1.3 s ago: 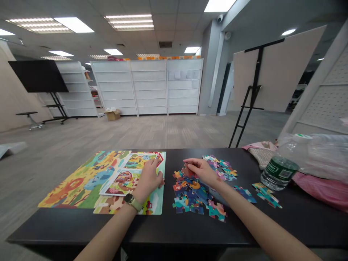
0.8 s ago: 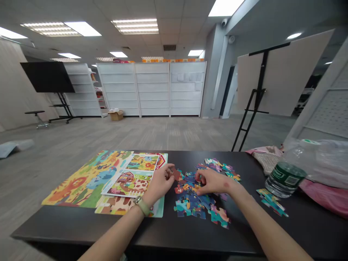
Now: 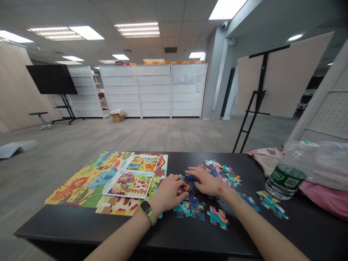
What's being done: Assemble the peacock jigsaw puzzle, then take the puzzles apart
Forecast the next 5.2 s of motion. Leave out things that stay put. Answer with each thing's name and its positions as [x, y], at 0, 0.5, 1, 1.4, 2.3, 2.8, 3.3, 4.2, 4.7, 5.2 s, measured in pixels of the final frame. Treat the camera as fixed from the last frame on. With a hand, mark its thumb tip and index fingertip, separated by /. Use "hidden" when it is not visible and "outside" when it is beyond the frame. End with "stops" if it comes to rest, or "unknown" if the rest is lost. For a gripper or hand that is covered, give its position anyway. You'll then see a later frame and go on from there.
brown puzzle piece with teal tab: hidden hidden hidden hidden hidden hidden hidden [163, 183] [161, 172] [172, 180]
orange and teal puzzle piece: [179, 178] [179, 178] [180, 179] [184, 178] [184, 181] [184, 182] [181, 180] [185, 190] [185, 190] [185, 182]
blue and brown puzzle piece: hidden hidden hidden hidden [185, 169] [185, 169] [183, 170] [183, 177] [184, 177] [185, 170]
left hand: [189, 195]/[188, 189] [174, 182]/[175, 175] [181, 184]/[184, 174] [184, 180]/[184, 176] [184, 186]/[185, 171] [186, 183]/[185, 170] [185, 177]/[184, 175] [164, 187]/[160, 179] [165, 174]/[164, 168] [174, 177]/[170, 175]
right hand: [196, 183]/[185, 174] [193, 184]/[189, 177] [190, 184]/[186, 176] [190, 168]/[184, 163] [186, 169]/[190, 169] [186, 170]/[189, 170] [183, 179]/[185, 169] [186, 184]/[185, 174] [187, 185]/[184, 175] [187, 177]/[186, 167]

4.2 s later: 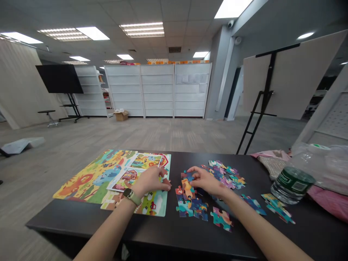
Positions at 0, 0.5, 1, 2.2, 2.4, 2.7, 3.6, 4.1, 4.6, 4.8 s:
brown puzzle piece with teal tab: [166, 182] [165, 171] [176, 179] [179, 181] [178, 179] stops
orange and teal puzzle piece: [188, 190] [189, 190] [189, 182] [189, 180] stops
blue and brown puzzle piece: [186, 177] [187, 177] [189, 170] [188, 167] stops
left hand: [168, 186]/[164, 178] [169, 173]/[168, 167] [178, 176]/[173, 174] [181, 179]/[175, 175] [183, 182]/[175, 176] stops
right hand: [190, 184]/[188, 174] [190, 185]/[188, 174] [191, 177]/[190, 166] [191, 175]/[189, 163] stops

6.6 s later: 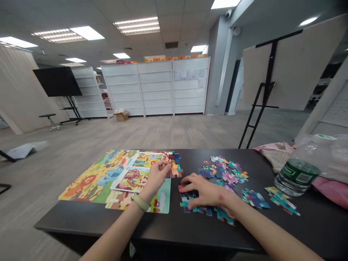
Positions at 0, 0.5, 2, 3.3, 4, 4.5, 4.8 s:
brown puzzle piece: [164, 169] [164, 169] [164, 169] [166, 171] [172, 179] [183, 181] [182, 182]
brown puzzle piece with teal tab: [166, 167] [176, 181] [181, 192] [183, 196] stops
orange and teal puzzle piece: [176, 170] [185, 185] [190, 192] [194, 195] stops
blue and brown puzzle piece: [175, 158] [187, 172] [190, 181] [192, 183] stops
teal and pink puzzle piece: [226, 215] [242, 220] stops
turquoise puzzle piece: [188, 204] [210, 193] hidden hidden hidden hidden hidden
navy patterned puzzle piece: [204, 210] [226, 197] hidden hidden hidden hidden hidden
navy puzzle piece with red figure: [182, 188] [206, 178] hidden hidden hidden hidden hidden
left hand: [173, 164]/[171, 167] [182, 176]/[181, 178] [189, 216]/[193, 198] [167, 173]/[172, 167] [175, 171]/[171, 175] [179, 178]/[181, 177] [177, 178]/[182, 177]
right hand: [188, 209]/[180, 194] [209, 188]/[204, 181] [191, 198]/[188, 192] [201, 190]/[192, 190] [202, 187]/[191, 186] stops

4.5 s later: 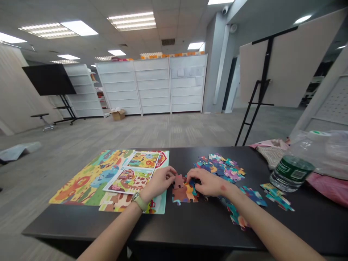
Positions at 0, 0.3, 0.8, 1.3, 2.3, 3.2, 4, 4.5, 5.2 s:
brown puzzle piece: [179, 181] [178, 181] [179, 182] [184, 185] [184, 185] [184, 185] [182, 192] [186, 192] [186, 192]
brown puzzle piece with teal tab: [179, 194] [179, 194] [179, 194] [179, 194] [179, 194] [179, 194] [183, 209] stops
orange and teal puzzle piece: [191, 194] [191, 194] [191, 194] [191, 194] [191, 194] [191, 194] [196, 207] [199, 209] [199, 209]
blue and brown puzzle piece: [189, 182] [189, 182] [189, 183] [192, 185] [192, 185] [192, 185] [193, 193] [196, 194] [196, 194]
left hand: [175, 178]/[177, 176] [174, 178]/[179, 177] [172, 179]/[178, 176] [173, 185]/[179, 180] [180, 201]/[185, 190] [183, 208]/[187, 195] [182, 205]/[183, 187] [181, 195]/[185, 176] [181, 196]/[188, 186]
right hand: [199, 186]/[187, 185] [198, 186]/[188, 185] [199, 181]/[187, 179] [212, 166]/[200, 160] [206, 162]/[208, 159] [205, 177]/[205, 173] [189, 177]/[187, 175] [188, 172]/[185, 170] [193, 180]/[190, 177]

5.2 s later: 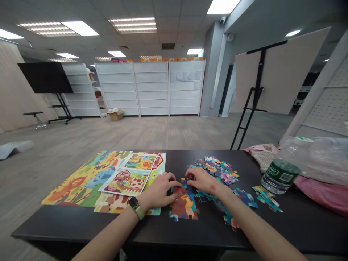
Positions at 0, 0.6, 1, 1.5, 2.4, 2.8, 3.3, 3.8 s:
yellow and teal puzzle piece: hidden hidden hidden hidden [238, 173] [235, 173] [232, 172] [245, 174]
right hand: [188, 182]/[186, 179] [198, 166]/[193, 166] [241, 167]/[233, 164] [242, 180]/[231, 173] [240, 168]/[234, 166] [226, 173]/[220, 166] [230, 174]/[228, 172] [204, 166]/[199, 160]

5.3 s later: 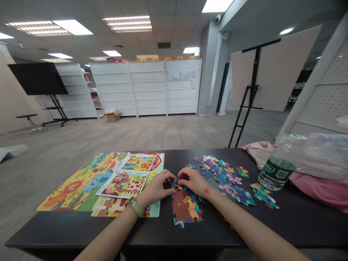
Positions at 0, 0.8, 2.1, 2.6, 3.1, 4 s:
teal and pink puzzle piece: hidden hidden [238, 234] [195, 209] [199, 222] [201, 219]
blue puzzle piece with brown edge: [175, 184] [178, 177] stops
left hand: [175, 191]/[177, 181] [178, 198]/[179, 191] [188, 214]/[191, 201] [192, 200]/[194, 189] [195, 215]/[199, 214] [195, 214]/[203, 198]
right hand: [179, 181]/[178, 179] [187, 168]/[182, 171] [246, 244]/[241, 227] [200, 211]/[193, 198] [219, 200]/[212, 185] [221, 200]/[215, 186]

